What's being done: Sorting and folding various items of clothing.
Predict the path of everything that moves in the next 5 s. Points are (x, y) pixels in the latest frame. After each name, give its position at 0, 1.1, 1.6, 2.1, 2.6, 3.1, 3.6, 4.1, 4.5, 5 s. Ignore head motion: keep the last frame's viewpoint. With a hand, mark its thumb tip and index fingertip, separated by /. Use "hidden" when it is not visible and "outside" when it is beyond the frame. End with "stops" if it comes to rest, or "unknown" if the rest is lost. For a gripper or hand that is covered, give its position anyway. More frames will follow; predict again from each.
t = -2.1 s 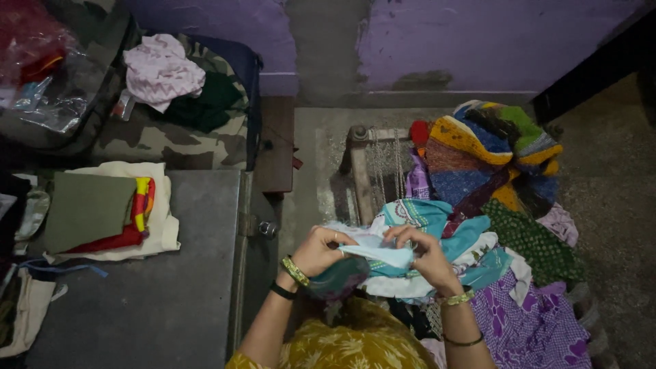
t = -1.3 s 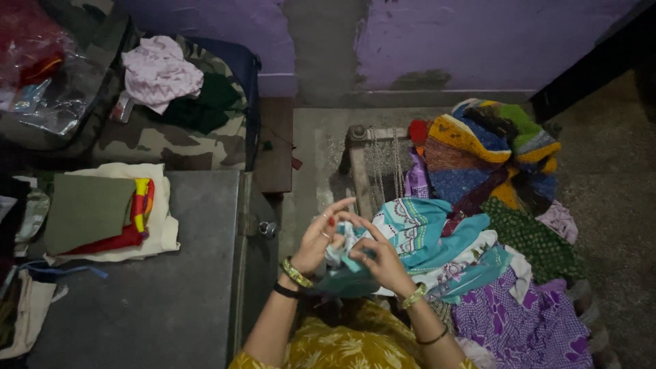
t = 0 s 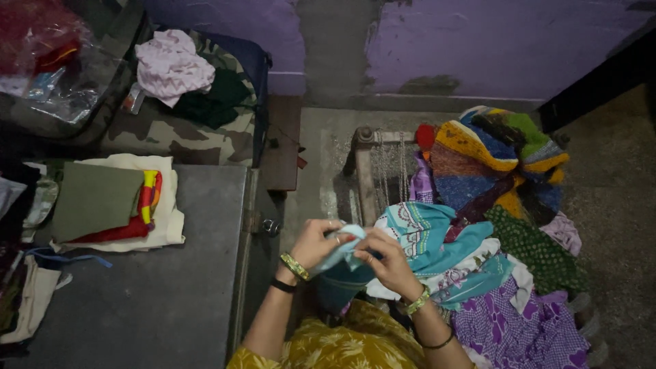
turquoise and white floral sheet: (410, 254) (416, 252) (395, 254) (427, 259) (431, 255) (427, 254) (421, 255) (415, 253) (402, 252) (395, 254)
left hand: (350, 242)/(350, 234) (354, 235)/(356, 226) (346, 244)/(351, 231) (289, 247)/(290, 236) (271, 209)/(272, 197) (348, 222)/(350, 210) (334, 235)/(329, 231) (311, 245)/(312, 239) (263, 260)/(260, 248) (247, 289)/(242, 261)
right hand: (356, 255)/(360, 251) (361, 224)/(366, 214) (421, 223)/(414, 230) unknown

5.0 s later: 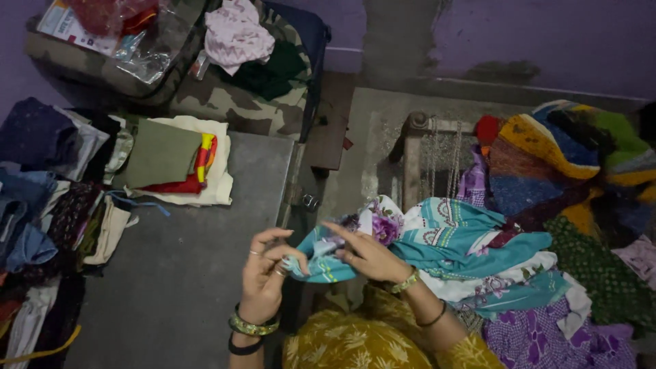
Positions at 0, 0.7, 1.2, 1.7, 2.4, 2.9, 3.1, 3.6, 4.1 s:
turquoise and white floral sheet: (441, 251) (411, 246) (408, 249) (416, 255) (414, 250) stops
left hand: (286, 260)/(285, 233) (193, 224)/(165, 212) (182, 219)/(166, 212) (185, 200)/(163, 196) (169, 199)/(149, 197) (163, 198)/(142, 195) (158, 195)/(139, 196) (158, 194)/(138, 193) (158, 191)/(135, 192)
right hand: (336, 251)/(326, 225) (374, 279)/(370, 274) (417, 243)/(421, 242) (400, 296)/(409, 289) (399, 264)/(404, 259) (410, 261)/(413, 255) (413, 266)/(415, 262) (411, 268)/(409, 267) (400, 279)/(400, 271)

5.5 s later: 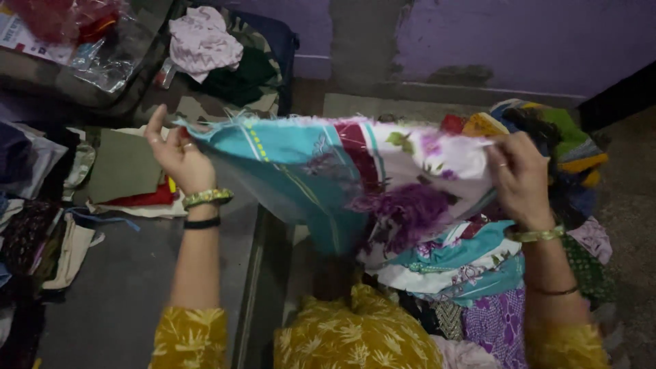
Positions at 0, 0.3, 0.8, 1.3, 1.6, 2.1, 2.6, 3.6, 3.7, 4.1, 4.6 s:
turquoise and white floral sheet: (384, 200) (395, 198) (399, 190) (403, 201) (405, 232) (409, 241) (383, 229) (435, 228) (440, 228) (433, 229) (434, 230)
left hand: (188, 137)/(162, 109) (197, 107)/(185, 91) (214, 108)/(208, 88) (219, 107)/(209, 86) (336, 136)/(331, 123) (358, 165)/(364, 158) (252, 86)/(258, 82) (340, 186)/(350, 178) (340, 183)/(346, 176) (337, 180)/(340, 175) (340, 181)/(340, 176)
right hand: (513, 138)/(514, 141) (525, 130)/(523, 131) (540, 155)/(532, 148) (522, 163)/(518, 163) (411, 187)/(409, 179) (379, 207)/(380, 200) (381, 256)/(404, 240) (399, 237)/(401, 220) (387, 229)/(390, 219) (368, 236)/(377, 228) (368, 229)/(379, 221)

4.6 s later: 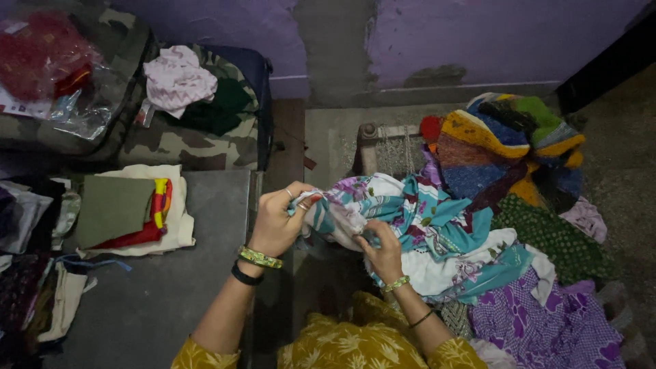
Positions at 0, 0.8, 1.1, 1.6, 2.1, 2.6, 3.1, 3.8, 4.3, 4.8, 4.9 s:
turquoise and white floral sheet: (418, 231) (402, 223) (391, 216) (383, 209) (394, 193) (392, 194) (397, 221) (408, 242) (379, 240) (401, 205) (406, 205)
left hand: (317, 195)/(316, 190) (273, 177)/(275, 171) (248, 134)/(245, 133) (248, 123)/(248, 124) (232, 105)/(230, 106) (226, 99)/(224, 103) (257, 146)/(255, 145) (327, 195)/(320, 190) (246, 149)/(234, 160) (237, 152)/(229, 155) (236, 159)/(222, 166)
right hand: (357, 238)/(367, 229) (451, 186)/(453, 180) (443, 180)/(445, 167) (462, 174)/(464, 164) (533, 140)/(527, 119) (513, 154)/(494, 134) (424, 179)/(420, 174) (361, 243)/(365, 228) (393, 266)/(393, 245) (526, 151)/(524, 141) (554, 145)/(561, 142)

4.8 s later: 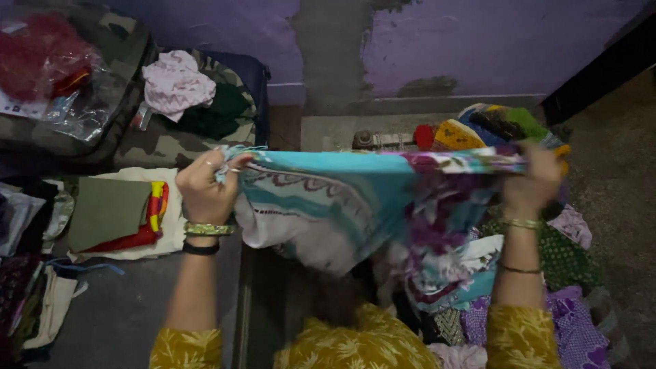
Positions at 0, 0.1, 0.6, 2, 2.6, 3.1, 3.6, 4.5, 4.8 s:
turquoise and white floral sheet: (400, 210) (406, 210) (416, 237) stops
left hand: (244, 155)/(236, 158) (242, 162)/(228, 169) (314, 239)/(315, 223) (296, 215)/(293, 207) (301, 216)/(293, 216) (301, 223)/(298, 211) (307, 230)/(302, 213) (297, 235)/(299, 219) (307, 238)/(299, 238)
right hand: (517, 161)/(515, 152) (544, 157)/(550, 153) (402, 270)/(403, 249) (345, 279)/(345, 270) (352, 263)/(347, 259) (343, 261)/(353, 239) (345, 264)/(345, 244) (353, 252)/(353, 248) (340, 258)/(345, 249)

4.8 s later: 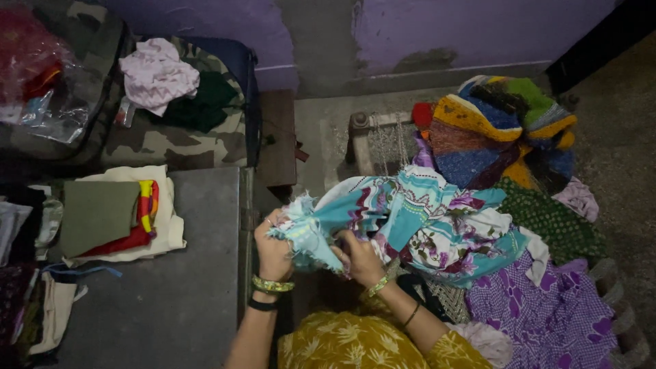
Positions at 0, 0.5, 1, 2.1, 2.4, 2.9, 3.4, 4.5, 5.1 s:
turquoise and white floral sheet: (410, 225) (404, 225) (393, 226) (394, 222) (386, 224) (384, 225) (381, 228) (389, 217) (383, 222)
left hand: (296, 233)/(288, 233) (269, 245)/(285, 226) (278, 226)/(277, 215) (267, 212)/(277, 195) (264, 208)/(272, 187) (265, 202)/(271, 186) (269, 205)/(274, 186) (287, 204)/(278, 185) (285, 196)/(280, 188)
right hand: (333, 249)/(338, 239) (337, 248)/(337, 240) (398, 217)/(400, 211) (393, 248)/(387, 238) (390, 270)/(384, 264) (367, 295)/(375, 264) (387, 254)/(395, 249) (402, 183)/(400, 173) (373, 196)/(373, 191)

